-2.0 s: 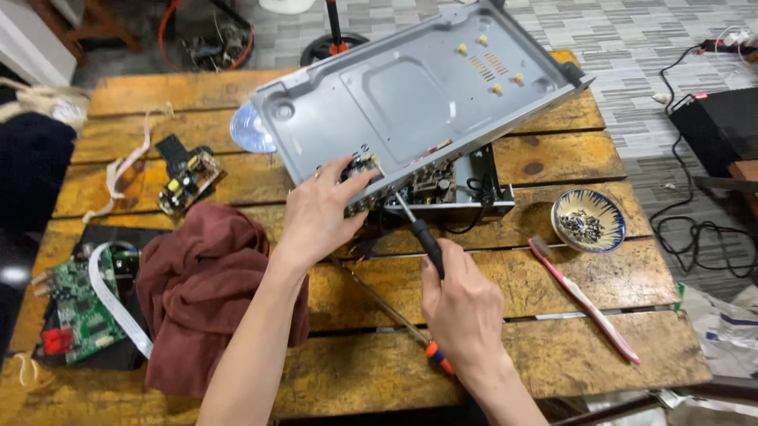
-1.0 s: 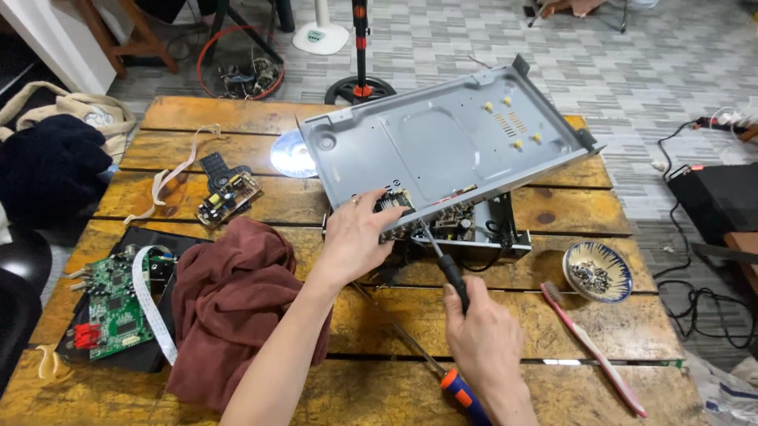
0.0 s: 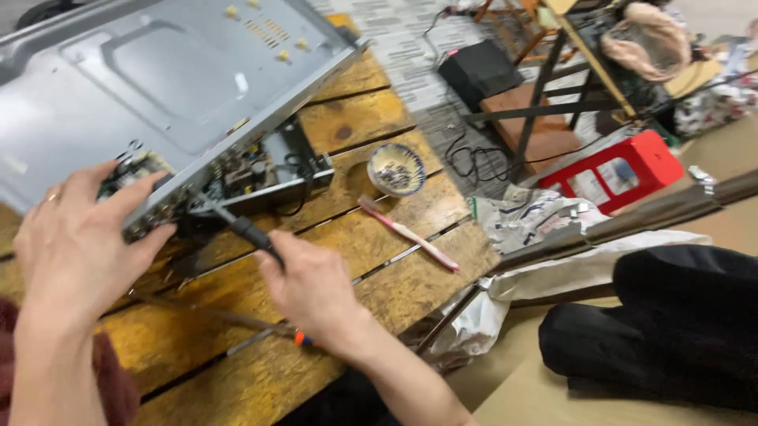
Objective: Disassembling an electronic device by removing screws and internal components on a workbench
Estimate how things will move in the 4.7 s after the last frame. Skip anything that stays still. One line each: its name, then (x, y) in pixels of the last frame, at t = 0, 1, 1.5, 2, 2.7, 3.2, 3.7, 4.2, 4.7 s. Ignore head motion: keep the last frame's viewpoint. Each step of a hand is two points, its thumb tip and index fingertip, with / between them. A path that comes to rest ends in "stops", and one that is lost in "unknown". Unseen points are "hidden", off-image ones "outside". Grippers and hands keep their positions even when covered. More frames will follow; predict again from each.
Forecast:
black-handled screwdriver: (249, 231) (251, 234) (279, 238) (284, 243) (252, 242) (251, 243) (249, 242) stops
left hand: (167, 231)/(154, 180) (159, 237)/(162, 189) (184, 232)/(150, 160) (164, 231)/(161, 179) (161, 231)/(161, 181) (160, 232)/(163, 181) (163, 231)/(162, 181) (161, 236)/(160, 181) (153, 241)/(160, 182)
right hand: (263, 257)/(270, 246) (258, 261)/(270, 277) (300, 256)/(290, 253) (299, 269)/(300, 261) (267, 270)/(275, 254) (267, 272)/(273, 251) (263, 271)/(271, 257) (261, 273)/(275, 255) (263, 266)/(281, 247)

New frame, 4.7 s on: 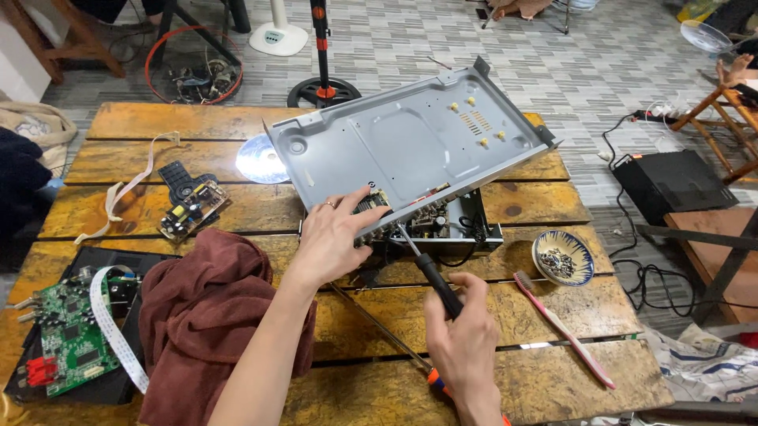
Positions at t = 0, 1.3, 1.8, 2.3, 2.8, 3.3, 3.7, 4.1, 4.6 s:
right hand: (436, 294)/(450, 285) (458, 293)/(457, 297) (440, 299)/(441, 313) (447, 301)/(457, 296) (423, 305)/(438, 316) (432, 302)/(423, 314) (440, 295)/(455, 307) (436, 289)/(452, 311) (452, 270)/(449, 296)

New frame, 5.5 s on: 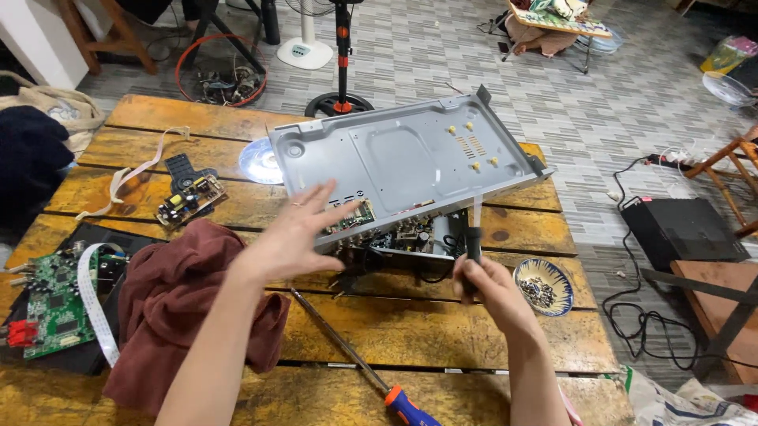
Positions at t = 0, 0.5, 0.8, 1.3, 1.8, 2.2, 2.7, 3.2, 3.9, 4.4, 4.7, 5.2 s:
black-handled screwdriver: (474, 243) (481, 233) (446, 260) (407, 280) (407, 281) (404, 281) (405, 274) (424, 267) (428, 261) (419, 263) stops
grey metal chassis tray: (402, 162) (402, 162) (400, 173) (403, 168) (404, 165) (404, 166) (405, 164) (403, 161) (382, 153) (384, 150) stops
left hand: (342, 271)/(361, 203) (306, 280)/(330, 204) (317, 275)/(349, 211) (324, 255)/(359, 219) (325, 254)/(359, 218) (326, 254)/(360, 220) (327, 255)/(363, 219) (333, 254)/(365, 218) (338, 258)/(365, 220) stops
right hand: (466, 263)/(453, 270) (482, 254)/(469, 253) (442, 298)/(438, 291) (412, 302)/(421, 313) (409, 305)/(420, 308) (407, 305)/(419, 310) (404, 298)/(420, 297) (422, 284)/(439, 281) (433, 276)/(441, 271) (430, 267)/(418, 284) (431, 266)/(426, 284) (430, 264)/(434, 288)

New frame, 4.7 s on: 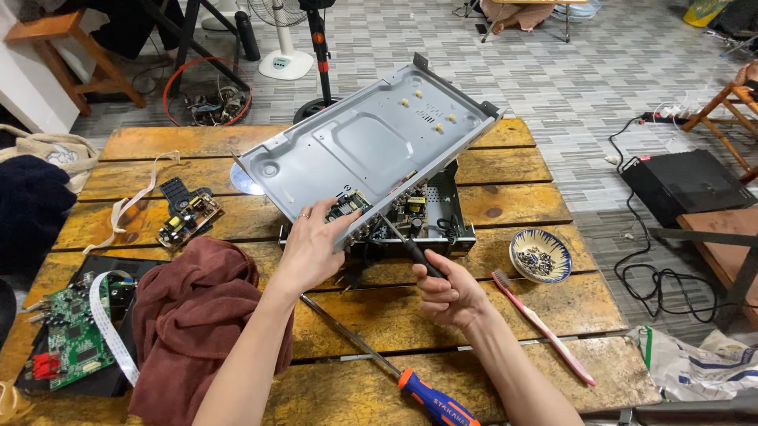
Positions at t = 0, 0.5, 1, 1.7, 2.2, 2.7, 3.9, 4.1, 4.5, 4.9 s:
black-handled screwdriver: (415, 251) (414, 252) (410, 278) (401, 284) (405, 273) (401, 271) (393, 265) (393, 266) (398, 265) (401, 264)
left hand: (337, 255)/(358, 215) (336, 255)/(357, 216) (342, 268)/(353, 216) (340, 253)/(349, 230) (344, 254)/(351, 224) (346, 254)/(354, 225) stops
right hand: (425, 252)/(422, 269) (424, 250)/(431, 272) (424, 297)/(424, 304) (415, 298)/(413, 302) (419, 295)/(418, 281) (413, 293)/(411, 282) (404, 281)/(411, 275) (398, 289)/(410, 278) (407, 289)/(415, 269) (415, 287)/(425, 276)

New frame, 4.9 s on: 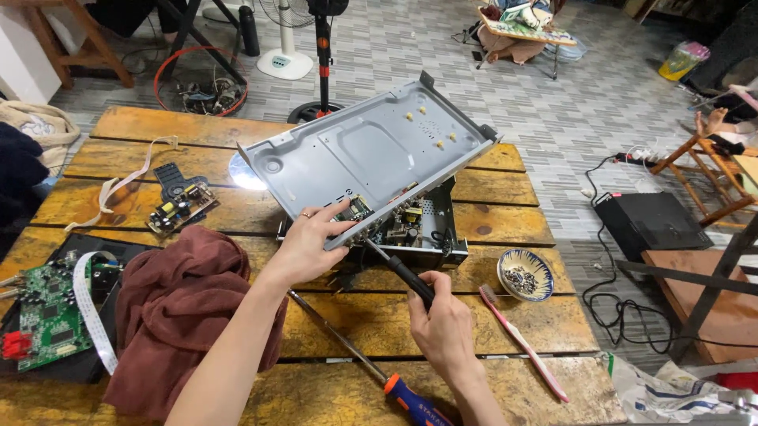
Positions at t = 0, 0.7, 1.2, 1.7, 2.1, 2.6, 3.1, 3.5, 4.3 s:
left hand: (343, 248)/(361, 224) (347, 250)/(360, 225) (346, 248)/(358, 225) (343, 248)/(361, 225) (344, 247)/(360, 225) (346, 248)/(360, 226) (344, 250)/(361, 226) (346, 257)/(361, 227) (343, 264)/(361, 226)
right hand: (414, 294)/(423, 284) (408, 297)/(421, 285) (401, 289)/(417, 283) (413, 293)/(426, 284) (405, 292)/(419, 279) (403, 298)/(404, 312) (403, 299)/(417, 291) (408, 289)/(399, 309) (402, 298)/(412, 294)

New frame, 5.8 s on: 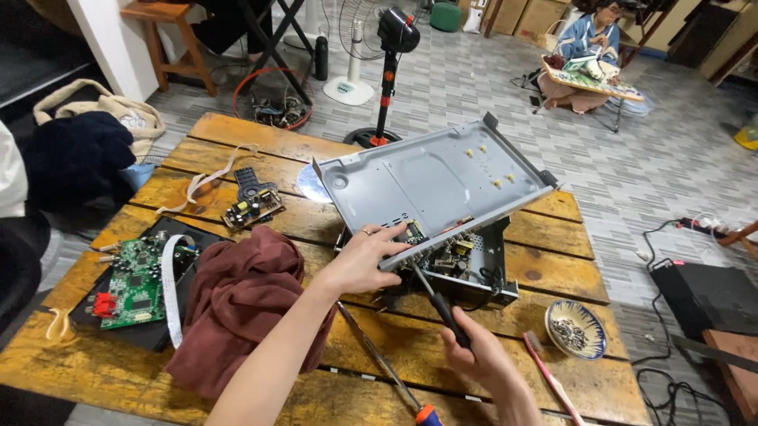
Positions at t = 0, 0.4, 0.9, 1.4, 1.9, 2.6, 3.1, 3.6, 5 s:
black-handled screwdriver: (442, 306) (454, 337) (452, 319) (437, 309) (435, 309) (442, 301) (435, 302) (435, 301) (443, 304)
grey metal chassis tray: (431, 189) (434, 188) (438, 186) (445, 184) (447, 184) (445, 184) (444, 184) (441, 187) (438, 182)
right hand: (454, 307)/(445, 340) (463, 351)/(475, 367) (459, 334)/(469, 347) (443, 339)/(455, 338) (438, 338)/(451, 337) (449, 320)/(450, 340) (447, 310)/(438, 333) (443, 329)/(452, 320) (455, 328)/(459, 326)

